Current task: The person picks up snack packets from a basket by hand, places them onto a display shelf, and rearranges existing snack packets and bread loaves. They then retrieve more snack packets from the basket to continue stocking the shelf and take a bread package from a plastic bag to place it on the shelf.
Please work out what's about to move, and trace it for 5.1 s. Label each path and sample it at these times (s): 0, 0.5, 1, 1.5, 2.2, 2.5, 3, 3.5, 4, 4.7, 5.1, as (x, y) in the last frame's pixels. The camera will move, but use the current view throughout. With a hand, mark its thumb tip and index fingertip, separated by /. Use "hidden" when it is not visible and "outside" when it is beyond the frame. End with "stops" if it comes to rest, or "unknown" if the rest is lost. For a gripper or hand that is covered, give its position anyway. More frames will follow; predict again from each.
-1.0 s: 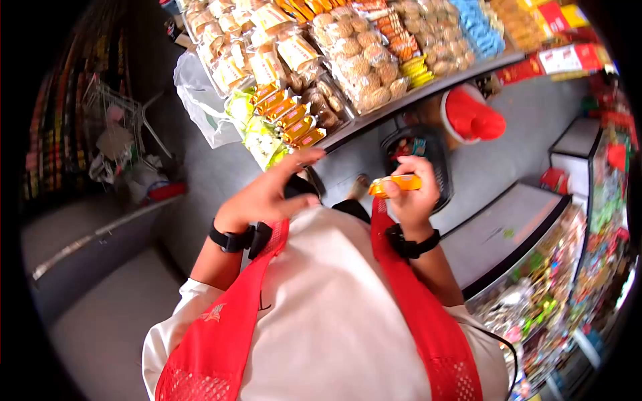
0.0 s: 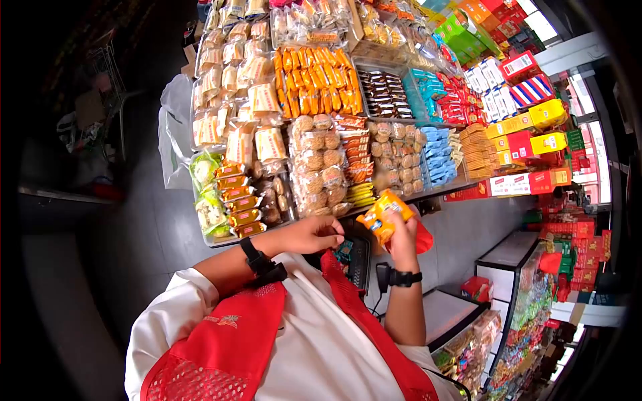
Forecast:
orange snack packets (small bunch): (385, 216) (378, 95) (348, 48) (350, 41) (352, 50) stops
left hand: (342, 242)/(341, 239) (352, 183)/(349, 156) (350, 181)/(349, 153) (352, 179)/(349, 151) (350, 185)/(349, 155) (355, 198)/(359, 173) (316, 305)/(321, 303) (308, 309)/(312, 305) (318, 311)/(318, 309) (315, 287)/(316, 287) (318, 293)/(322, 290)
right hand: (391, 211)/(388, 206) (385, 95)/(387, 88) (351, 44)/(357, 40) (352, 41)/(354, 39) (380, 72)/(387, 57) (439, 163)/(442, 151) (370, 294)/(375, 284) (362, 342)/(362, 338) (345, 337)/(342, 340) (330, 288)/(338, 281) (339, 297)/(340, 294)

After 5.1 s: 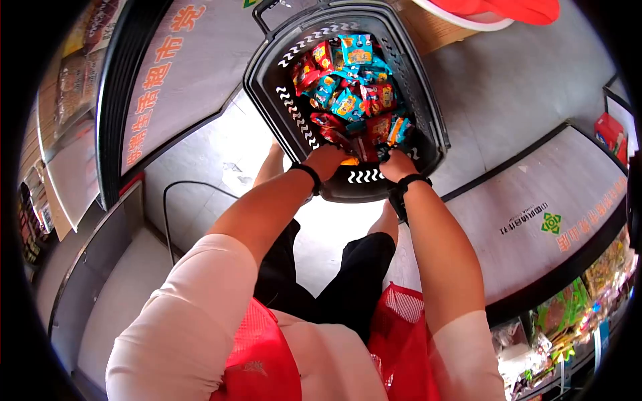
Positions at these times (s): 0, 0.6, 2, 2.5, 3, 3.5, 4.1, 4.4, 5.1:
left hand: (336, 167)/(345, 158) (330, 153)/(334, 144) unknown
right hand: (383, 163)/(389, 155) (382, 141)/(385, 140) unknown

